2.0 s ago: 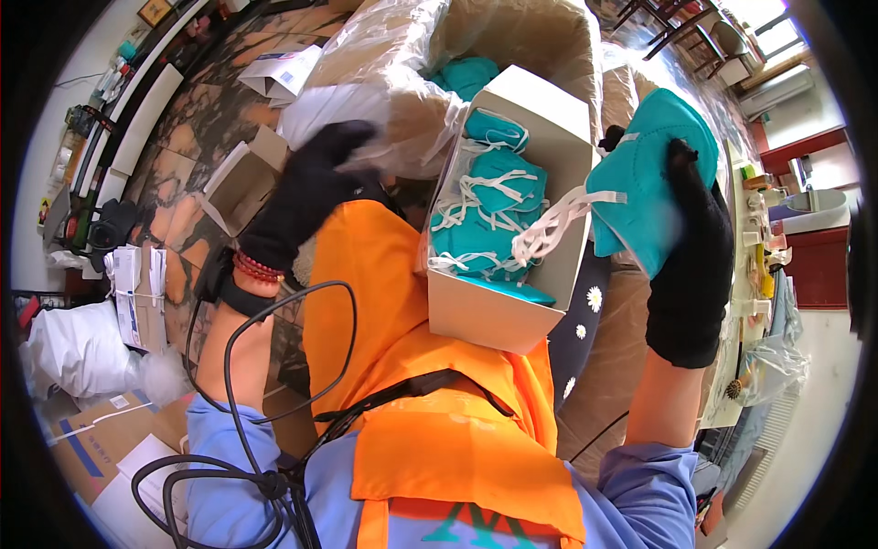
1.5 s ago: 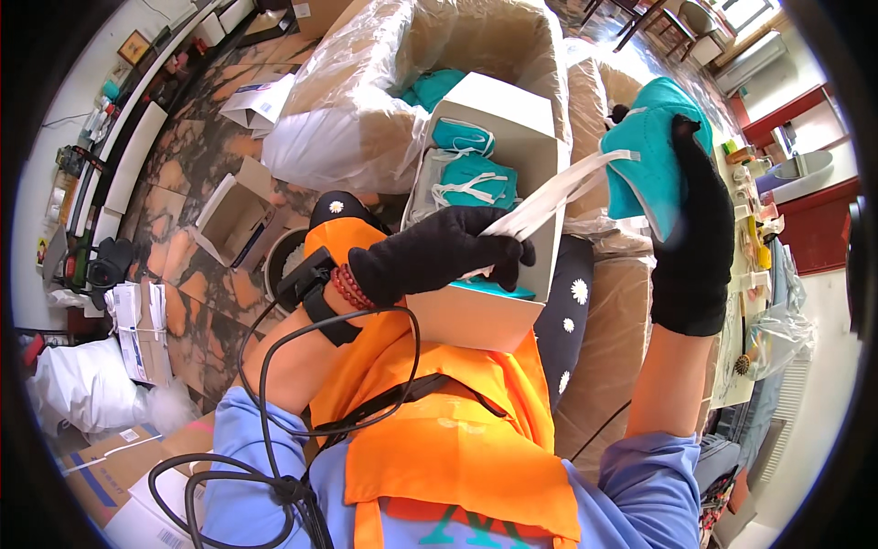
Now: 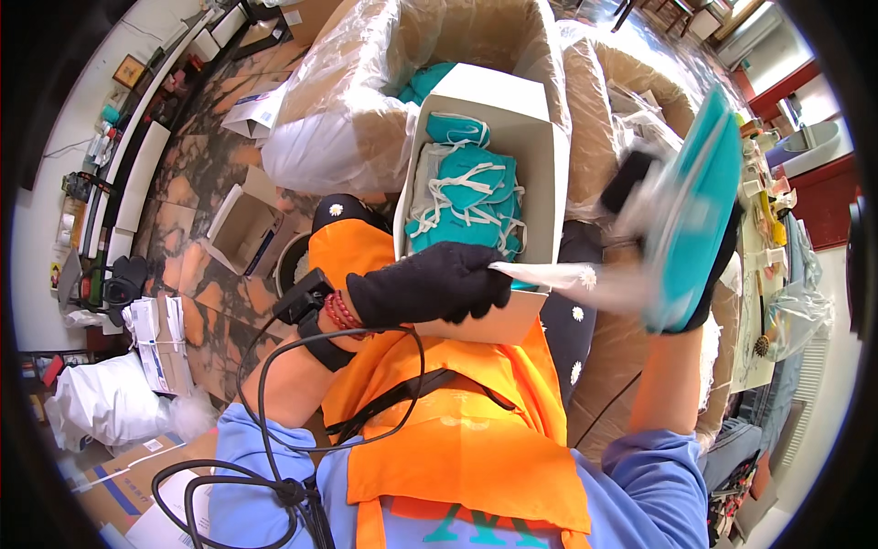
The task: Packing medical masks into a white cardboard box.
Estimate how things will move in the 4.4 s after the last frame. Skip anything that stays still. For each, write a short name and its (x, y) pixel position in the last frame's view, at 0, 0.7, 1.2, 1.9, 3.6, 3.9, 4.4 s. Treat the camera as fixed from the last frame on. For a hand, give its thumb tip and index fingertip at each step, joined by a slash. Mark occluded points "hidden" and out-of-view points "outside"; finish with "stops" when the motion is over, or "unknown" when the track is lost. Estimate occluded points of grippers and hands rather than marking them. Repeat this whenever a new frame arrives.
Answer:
stack of teal masks: (690, 213) (550, 321) (716, 265) (574, 192) (473, 269) (479, 278) (520, 236)
left hand: (498, 279)/(500, 288) (483, 392)/(497, 383) (300, 275)/(301, 276) (304, 217)/(306, 209) (465, 215)/(477, 207) (509, 221)/(508, 202) (487, 169)/(485, 160)
right hand: (690, 233)/(664, 190) (553, 354)/(537, 306) (719, 288)/(705, 262) (610, 174)/(581, 171) (528, 286)/(529, 276) (507, 264)/(512, 251) (503, 321)/(502, 336)

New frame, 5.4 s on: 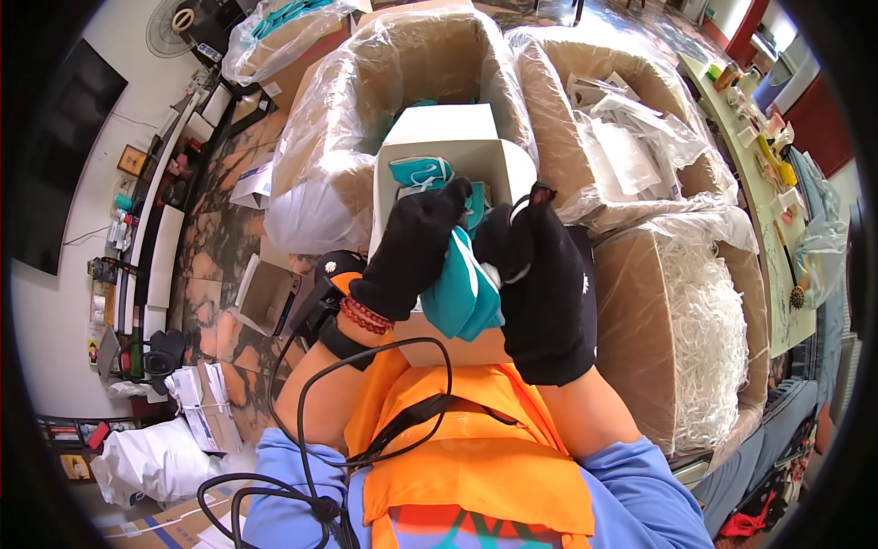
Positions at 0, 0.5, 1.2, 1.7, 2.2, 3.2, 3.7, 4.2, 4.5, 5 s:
stack of teal masks: (460, 288) (398, 305) (445, 288) (421, 285) (441, 294) (436, 206) (438, 202) (396, 58) hidden hidden
bundle of white straps: hidden hidden (480, 249) (524, 232) (479, 240) (441, 287) (473, 237) (719, 208) (736, 303) hidden
left hand: (449, 222)/(461, 185) (413, 204)/(424, 228) (459, 216)/(445, 212) (445, 214)/(429, 212) (440, 222)/(438, 226) (434, 161)/(434, 139) (401, 160)/(415, 157) (409, 106)/(415, 110) (472, 234)/(443, 194) (429, 215)/(433, 187)
right hand: (533, 209)/(503, 234) (448, 270)/(449, 206) (461, 266)/(464, 247) (468, 286)/(494, 192) (468, 252)/(456, 233) (401, 284)/(402, 273) (427, 232)/(441, 228) (734, 213)/(728, 229) (727, 317)/(746, 301) (712, 290)/(724, 284)

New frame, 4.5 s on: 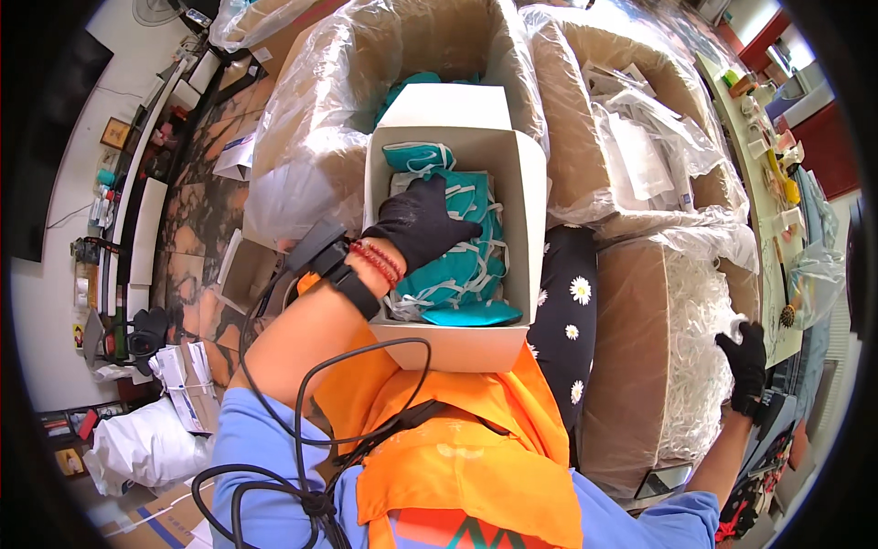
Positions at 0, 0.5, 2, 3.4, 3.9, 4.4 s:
stack of teal masks: (464, 203) (459, 184) (445, 172) (455, 238) (464, 225) (467, 249)
single teal mask: (471, 316) (471, 316) (465, 276) hidden (468, 318) (468, 318)
left hand: (475, 236)/(444, 186) (427, 210)/(433, 178) (414, 166)/(414, 163) (421, 216)/(434, 205) (432, 248)/(432, 212) (411, 232)/(416, 206)
right hand: (723, 339)/(744, 326) (716, 318)/(729, 314) (520, 285)/(515, 258) (529, 243)/(526, 213) (517, 255)/(510, 244) (531, 259)/(534, 241)

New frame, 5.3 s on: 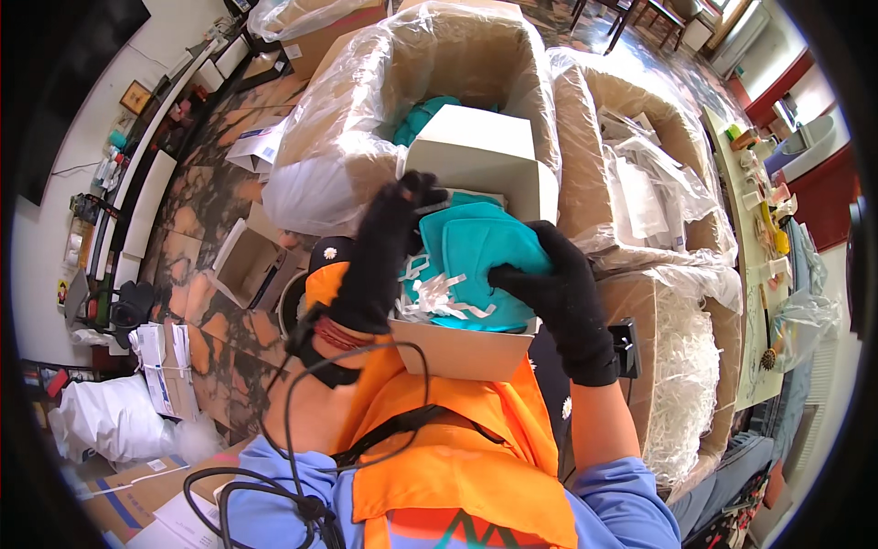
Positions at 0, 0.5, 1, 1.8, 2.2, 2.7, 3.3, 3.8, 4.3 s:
stack of teal masks: (483, 254) (483, 279) (488, 292) (592, 225) (573, 240) (613, 229) (614, 213) (636, 204) (582, 255)
left hand: (410, 186)/(432, 185) (480, 237)/(482, 227) (496, 246)/(501, 235) (440, 229)/(439, 219) (464, 244)/(462, 226) (407, 214)/(436, 223) (461, 377)/(513, 346) (462, 342)/(474, 329) (499, 318)/(501, 187)
right hand: (494, 279)/(511, 243) (501, 249)/(519, 237) (512, 271)/(517, 247) (593, 229)/(589, 218) (577, 251)/(580, 233) (615, 236)/(619, 226) (618, 217)/(627, 203) (644, 212)/(647, 198) (587, 274)/(589, 244)

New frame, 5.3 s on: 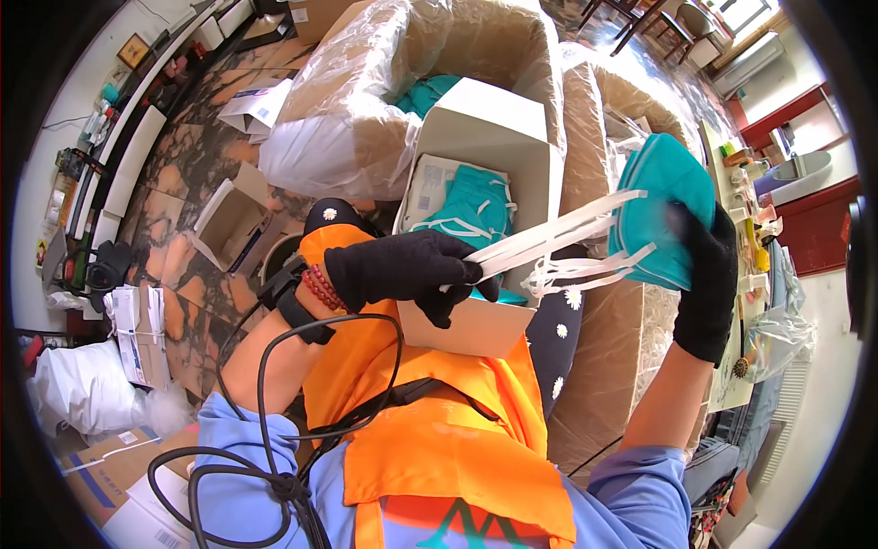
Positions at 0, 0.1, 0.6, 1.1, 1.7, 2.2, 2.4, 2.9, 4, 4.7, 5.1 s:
stack of teal masks: (663, 209) (668, 216) (509, 412) (528, 330) (660, 354) (664, 201) (612, 161) (647, 139) (699, 166) (532, 346) (542, 385)
left hand: (478, 273)/(489, 289) (477, 279)/(484, 295) (503, 276)/(507, 265) (479, 319)/(491, 311) (335, 328)/(334, 323) (295, 277)/(294, 265) (292, 221)/(288, 194) (477, 304)/(506, 248) (507, 287)/(505, 313) (502, 324)/(501, 323) (463, 400)/(466, 399)
right hand: (678, 209)/(675, 194) (682, 217)/(681, 200) (528, 437)/(463, 393) (525, 373)/(506, 328) (648, 379)/(639, 334) (663, 220)/(688, 165) (636, 175)/(640, 112) (676, 145)/(677, 77) (711, 162)/(705, 131) (543, 362)/(523, 332) (576, 352)/(533, 345)

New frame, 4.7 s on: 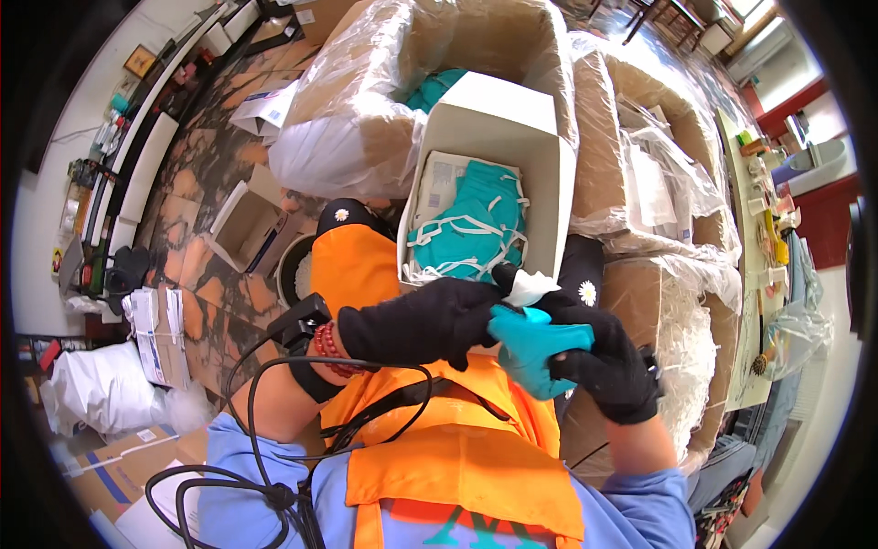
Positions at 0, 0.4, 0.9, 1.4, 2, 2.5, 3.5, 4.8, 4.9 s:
stack of teal masks: (538, 350) (547, 391) (624, 266) (571, 217) (512, 237) (525, 287) (561, 303) (517, 280) (515, 280)
left hand: (507, 327)/(508, 325) (466, 405)/(471, 403) (296, 282)/(297, 275) (301, 231)/(301, 229) (494, 260)/(488, 224) (452, 221)/(472, 228) (462, 257)/(463, 225) (508, 248)/(491, 244) (512, 236)/(490, 238)
right hand: (548, 368)/(528, 336) (582, 358)/(539, 348) (650, 268)/(646, 236) (603, 222)/(591, 208) (596, 256)/(596, 221) (543, 270)/(547, 251) (579, 283)/(597, 267) (511, 287)/(515, 261) (512, 284)/(515, 259)

